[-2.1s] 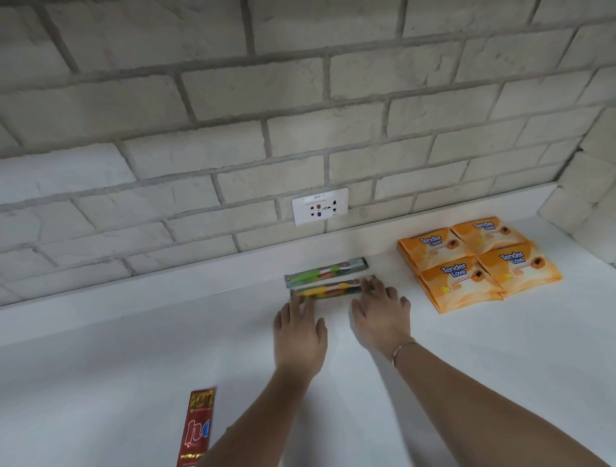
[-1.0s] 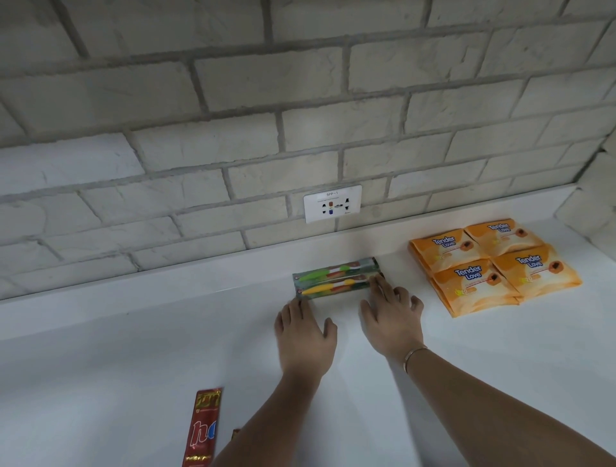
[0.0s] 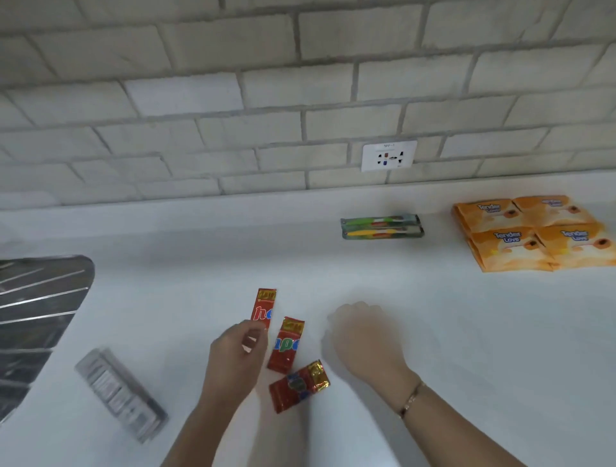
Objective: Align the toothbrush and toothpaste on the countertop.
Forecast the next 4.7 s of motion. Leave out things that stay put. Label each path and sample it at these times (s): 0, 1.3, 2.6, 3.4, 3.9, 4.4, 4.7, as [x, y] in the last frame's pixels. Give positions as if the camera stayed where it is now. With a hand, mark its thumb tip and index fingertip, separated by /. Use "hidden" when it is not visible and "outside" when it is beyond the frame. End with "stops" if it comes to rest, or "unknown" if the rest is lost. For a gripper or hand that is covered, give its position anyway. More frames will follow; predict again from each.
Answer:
packaged blue toothbrush: [121, 395] [343, 339] [389, 278] [385, 243] stops
left hand: [254, 337]/[260, 334] [339, 327]/[348, 323] [361, 307]/[367, 290] [373, 265]/[371, 253] [374, 264]/[371, 251] [373, 265]/[368, 249] [362, 275]/[360, 260]
right hand: [337, 324]/[335, 314] [363, 309]/[352, 312] [390, 294]/[393, 271] [397, 261]/[398, 245] [398, 260]/[399, 244] [403, 261]/[407, 242] [410, 280]/[411, 267]

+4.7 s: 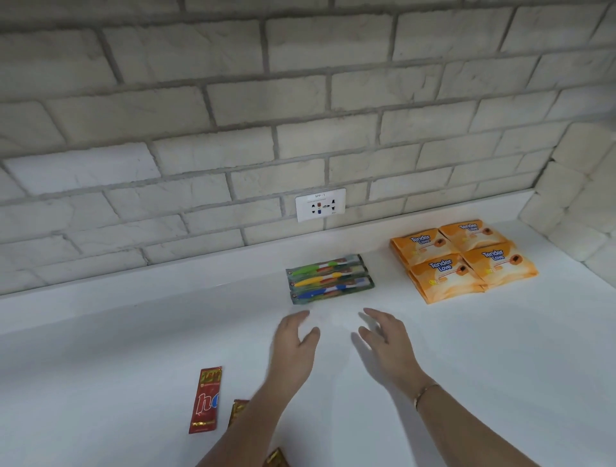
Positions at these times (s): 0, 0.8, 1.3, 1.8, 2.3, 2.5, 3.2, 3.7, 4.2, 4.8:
red toothpaste sachet: [206, 400] [206, 399] [198, 363] [187, 308] stops
red toothpaste sachet: [237, 414] [237, 414] [237, 414] [237, 414] [237, 414] [237, 414] [236, 420] [212, 318] [207, 306] [206, 305]
red toothpaste sachet: [275, 459] [275, 459] [275, 459] [275, 459] [275, 459] [275, 459] outside [283, 389] [284, 382] [237, 309]
left hand: [313, 330]/[310, 313] [209, 417]/[204, 401] [203, 379]/[196, 363] [192, 318]/[186, 312] [189, 327]/[181, 310] [183, 362]/[180, 347] [233, 464]/[236, 449] [219, 349]/[214, 333] [209, 332]/[200, 319] [215, 332]/[203, 314]
right hand: [361, 327]/[361, 311] [282, 446]/[278, 421] [285, 437]/[279, 416] [285, 438]/[280, 417] [285, 436]/[280, 416] [285, 436]/[280, 416] outside/[275, 418] [297, 409]/[288, 391] [297, 416]/[288, 394] [241, 327]/[242, 311]

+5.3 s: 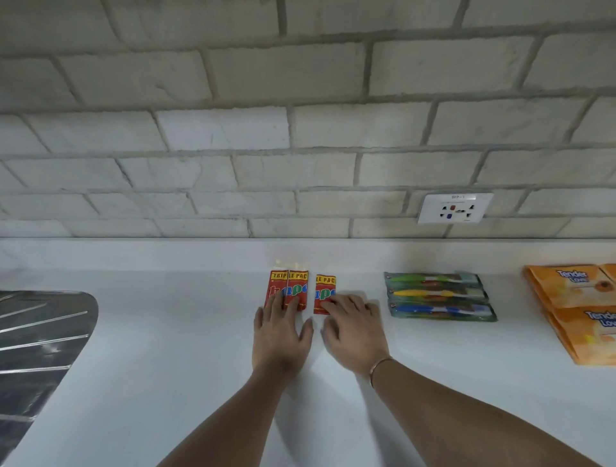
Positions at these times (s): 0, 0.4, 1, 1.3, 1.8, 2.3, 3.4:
right hand: [330, 321]/[327, 308] [328, 320]/[325, 303] [327, 320]/[324, 303] [326, 320]/[323, 304] [327, 321]/[323, 304] [327, 320]/[322, 304] [340, 331]/[337, 312]

